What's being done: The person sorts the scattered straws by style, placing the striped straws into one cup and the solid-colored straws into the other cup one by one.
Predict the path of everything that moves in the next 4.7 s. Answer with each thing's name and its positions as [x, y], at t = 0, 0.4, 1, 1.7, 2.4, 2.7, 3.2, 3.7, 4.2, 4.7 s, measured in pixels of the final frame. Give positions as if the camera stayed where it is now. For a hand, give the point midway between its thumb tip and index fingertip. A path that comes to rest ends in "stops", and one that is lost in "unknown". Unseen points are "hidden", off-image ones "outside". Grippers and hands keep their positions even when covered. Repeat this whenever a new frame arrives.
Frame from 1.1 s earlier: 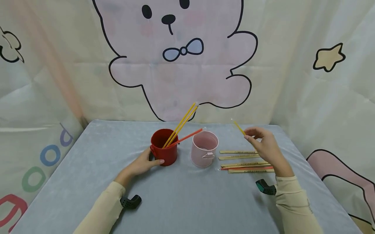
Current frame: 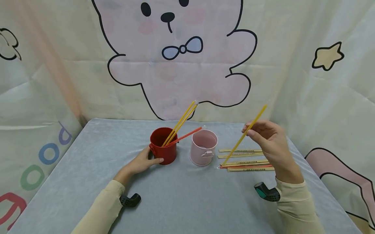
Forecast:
yellow straw: [245, 135] [230, 126] [215, 126] [207, 126] [216, 121] [213, 121] [201, 125] [195, 128] [192, 131] [184, 138]
right hand: [250, 130] [238, 118] [224, 119] [217, 121] [230, 114] [225, 115] [210, 122] [205, 123] [197, 129] [190, 136]

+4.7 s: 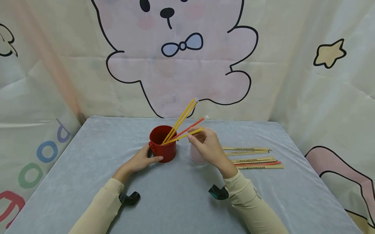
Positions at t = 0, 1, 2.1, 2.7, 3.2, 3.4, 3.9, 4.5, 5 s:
right hand: [190, 135] [224, 134] [230, 143] [233, 145] [234, 148] [242, 153] [250, 162] [249, 165] [249, 167]

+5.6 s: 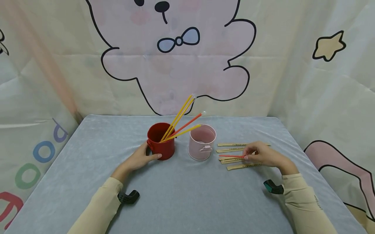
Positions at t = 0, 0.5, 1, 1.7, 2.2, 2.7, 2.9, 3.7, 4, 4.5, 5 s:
red-orange straw: [246, 157] [246, 150] [248, 145] [240, 135] [224, 124] [216, 118] [206, 118] [198, 115] [192, 118] [186, 121] [179, 126]
right hand: [247, 159] [247, 152] [250, 147] [241, 139] [224, 127] [213, 120] [204, 121] [196, 116] [191, 120] [184, 125] [175, 131]

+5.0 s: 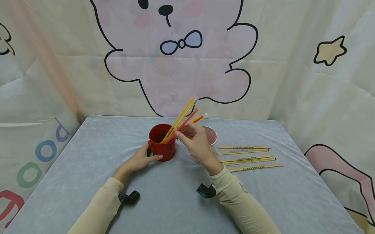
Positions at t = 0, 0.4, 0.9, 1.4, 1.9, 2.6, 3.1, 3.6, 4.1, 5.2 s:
red-orange straw: [180, 127] [177, 130] [175, 133] [176, 134] [179, 132] stops
left hand: [163, 148] [164, 148] [164, 148] [163, 148] [163, 148] [159, 147] [149, 151] [145, 155] [155, 165] [195, 147]
right hand: [177, 132] [174, 136] [173, 139] [173, 143] [177, 142] [199, 143] [217, 138] [229, 137] [239, 135] [242, 138]

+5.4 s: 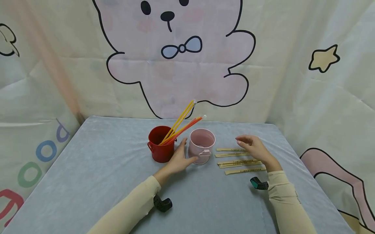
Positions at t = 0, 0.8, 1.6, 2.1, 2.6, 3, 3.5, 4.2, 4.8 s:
brown paper-wrapped straw: [239, 150] [239, 149] [241, 152] [243, 142] [250, 124] [264, 121] [229, 132] [214, 134] [214, 134]
right hand: [240, 141] [240, 149] [240, 153] [243, 143] [252, 124] [266, 120] [230, 132] [234, 142] [237, 152]

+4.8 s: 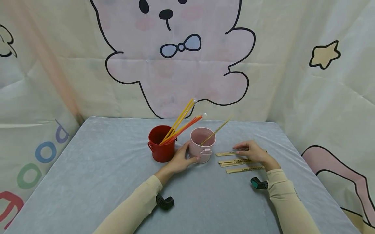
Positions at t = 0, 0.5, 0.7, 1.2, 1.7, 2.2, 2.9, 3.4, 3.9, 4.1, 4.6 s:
brown paper-wrapped straw: [239, 153] [242, 153] [243, 153] [248, 136] [260, 122] [263, 121] [230, 131] [218, 135] stops
right hand: [238, 151] [240, 154] [241, 153] [249, 134] [262, 123] [263, 122] [232, 133] [233, 146] [245, 162] [246, 162] [244, 158]

